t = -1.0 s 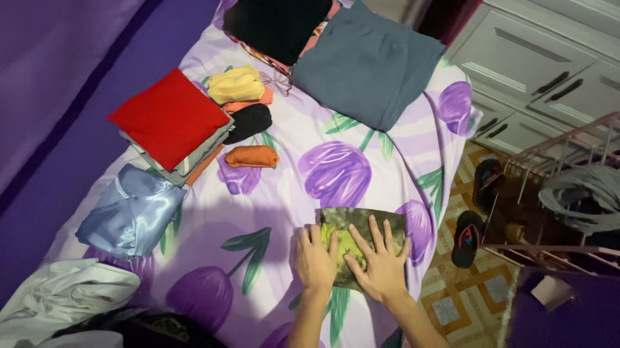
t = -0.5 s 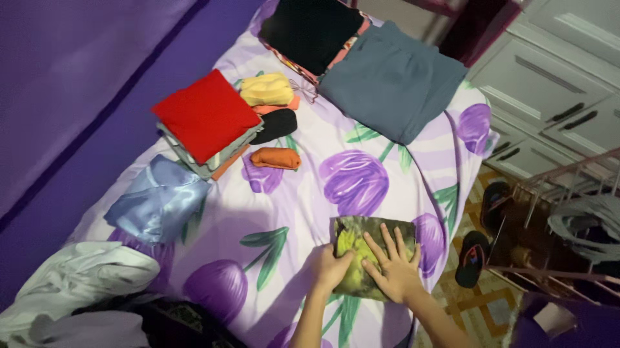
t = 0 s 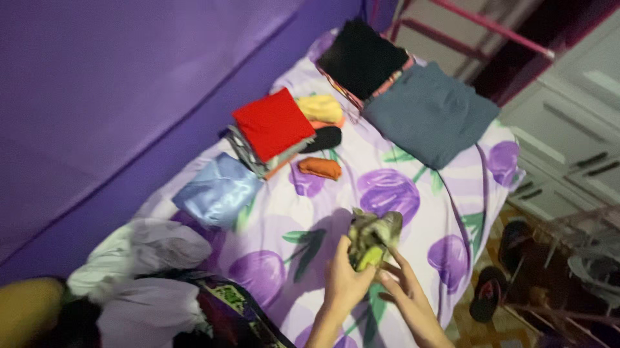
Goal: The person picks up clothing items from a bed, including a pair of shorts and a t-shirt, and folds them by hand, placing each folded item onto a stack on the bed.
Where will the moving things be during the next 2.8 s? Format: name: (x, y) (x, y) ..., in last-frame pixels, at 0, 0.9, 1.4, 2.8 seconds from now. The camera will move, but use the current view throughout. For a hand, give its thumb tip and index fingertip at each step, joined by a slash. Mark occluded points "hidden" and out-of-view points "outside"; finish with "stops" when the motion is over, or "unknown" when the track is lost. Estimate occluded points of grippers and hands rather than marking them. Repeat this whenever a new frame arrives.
green tie-dye t-shirt: (373, 239) (302, 297) (316, 194) (253, 129)
left hand: (371, 265)/(357, 242) (243, 294)/(225, 271) (278, 188)/(275, 179) (237, 136)/(234, 143)
right hand: (385, 277)/(390, 254) (341, 281)/(332, 280) (353, 185)/(352, 178) (248, 132)/(252, 106)

